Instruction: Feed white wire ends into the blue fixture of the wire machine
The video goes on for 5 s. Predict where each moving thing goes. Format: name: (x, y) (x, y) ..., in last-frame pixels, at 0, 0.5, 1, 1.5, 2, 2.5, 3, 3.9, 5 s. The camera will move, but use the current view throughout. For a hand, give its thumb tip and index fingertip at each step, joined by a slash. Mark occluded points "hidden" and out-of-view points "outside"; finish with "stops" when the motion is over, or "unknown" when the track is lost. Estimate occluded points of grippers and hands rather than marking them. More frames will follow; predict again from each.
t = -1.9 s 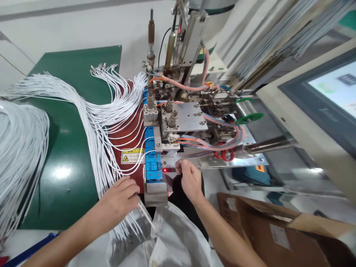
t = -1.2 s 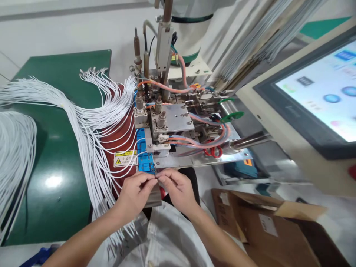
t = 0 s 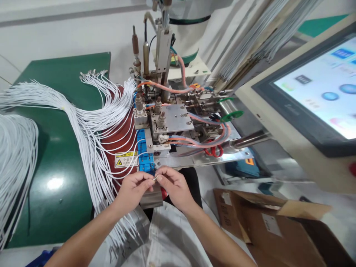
left hand: (154, 180)/(155, 184) (154, 179)/(154, 180) (154, 179)/(155, 181) (151, 178)/(154, 179) (150, 177)/(152, 178) (150, 176)/(151, 178) (151, 177)/(152, 178) (150, 176)/(150, 178) (154, 173)/(155, 171)

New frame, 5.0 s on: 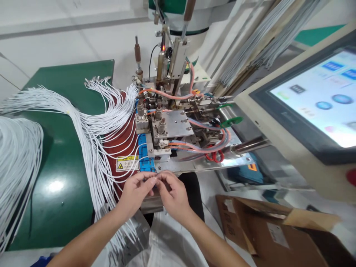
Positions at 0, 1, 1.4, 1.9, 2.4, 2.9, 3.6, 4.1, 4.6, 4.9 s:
white wire: (156, 177) (155, 180) (151, 178) (151, 180) (148, 174) (148, 172) (148, 173) (147, 173) (143, 165) (137, 162)
left hand: (154, 178)/(155, 176) (157, 177)/(156, 184) (150, 175)/(151, 180) (145, 183)/(151, 183) (139, 181)/(147, 176) (137, 180)/(145, 177) (139, 181)/(146, 174) (138, 174)/(144, 174) (135, 175)/(143, 168) (127, 198)/(132, 195)
right hand: (158, 180)/(156, 184) (158, 185)/(156, 185) (156, 182)/(153, 187) (162, 173)/(161, 178) (160, 171)/(159, 176) (159, 172)/(159, 176) (160, 169)/(159, 176) (158, 167)/(160, 177) (169, 162)/(165, 169) (173, 165)/(169, 175)

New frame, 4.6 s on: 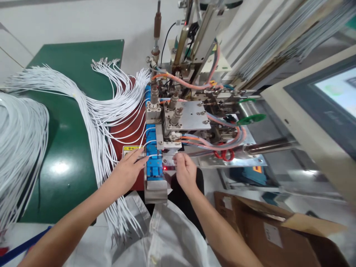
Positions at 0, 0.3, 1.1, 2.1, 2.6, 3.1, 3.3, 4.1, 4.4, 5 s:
white wire: hidden hidden (165, 176) (163, 170) (161, 168) (160, 176) (157, 170) (158, 169) (155, 165) (153, 164)
left hand: (141, 165)/(149, 158) (132, 187)/(137, 184) (156, 178)/(161, 173) (159, 171)/(161, 172) (157, 171)/(158, 172) (154, 177)/(157, 182) (154, 172)/(153, 174) (154, 172)/(155, 171) (145, 168)/(152, 166) (146, 165)/(151, 166)
right hand: (178, 155)/(173, 161) (182, 159)/(177, 168) (181, 176)/(175, 176) (167, 171)/(165, 173) (166, 168)/(164, 172) (164, 176)/(161, 181) (161, 169)/(160, 177) (163, 169)/(162, 173) (167, 163)/(165, 168) (168, 160)/(167, 167)

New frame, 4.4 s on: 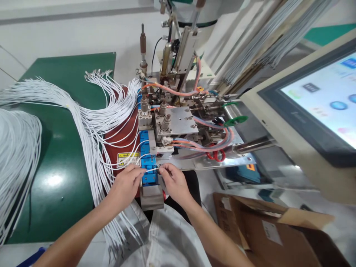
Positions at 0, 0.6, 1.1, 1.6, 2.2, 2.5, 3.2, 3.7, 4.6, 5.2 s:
white wire: (150, 171) (147, 170) (148, 170) (139, 159) stops
white wire: hidden hidden hidden hidden (158, 185) (163, 183) (159, 179) (156, 177) stops
left hand: (140, 174)/(148, 172) (141, 171)/(146, 172) (139, 175)/(146, 172) (125, 216)/(121, 219) (145, 187)/(149, 184) (156, 185)/(160, 170) (156, 182)/(158, 183) (154, 179)/(154, 181) (152, 181)/(154, 180) (150, 181)/(153, 184)
right hand: (161, 168)/(160, 173) (162, 164)/(162, 172) (163, 161)/(164, 171) (177, 162)/(173, 173) (202, 176)/(178, 178) (171, 180)/(165, 175) (163, 178)/(161, 181) (161, 177)/(158, 180) (160, 178)/(157, 181) (158, 177)/(157, 184)

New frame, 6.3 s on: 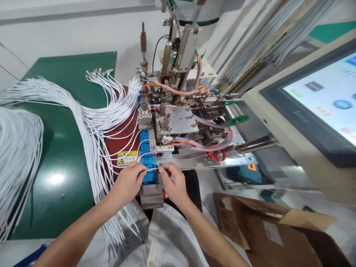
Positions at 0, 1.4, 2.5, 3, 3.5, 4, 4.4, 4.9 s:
white wire: (150, 170) (141, 166) (140, 158) stops
white wire: hidden hidden (155, 215) (161, 182) (159, 182) (157, 180) (155, 178) (154, 179)
left hand: (144, 172)/(149, 172) (135, 184)/(142, 178) (152, 194)/(160, 194) (159, 184)/(162, 187) (157, 186)/(159, 187) (154, 184)/(157, 183) stops
right hand: (162, 168)/(160, 173) (174, 159)/(170, 169) (179, 191)/(171, 184) (165, 180)/(164, 184) (162, 178)/(164, 185) (160, 177)/(159, 179) (157, 176)/(157, 182) (159, 180)/(155, 182)

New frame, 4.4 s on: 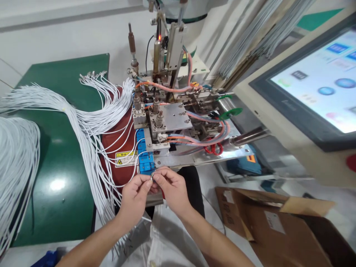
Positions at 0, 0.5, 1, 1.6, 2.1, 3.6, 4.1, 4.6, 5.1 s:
white wire: (152, 177) (151, 177) (152, 177) (152, 174) (142, 166) (145, 168) (145, 168) (145, 168) (141, 161)
left hand: (151, 180)/(154, 183) (150, 180)/(153, 181) (148, 181)/(151, 183) (148, 181)/(153, 175) (140, 175)/(146, 173) (135, 169)/(143, 170) (135, 169)/(143, 170) (134, 173)/(142, 170) (133, 173)/(140, 165)
right hand: (154, 174)/(155, 180) (156, 177)/(153, 180) (155, 176)/(156, 184) (155, 173)/(155, 177) (160, 167)/(159, 171) (159, 167)/(157, 170) (159, 164)/(157, 168) (157, 160)/(160, 171) (166, 156)/(164, 165)

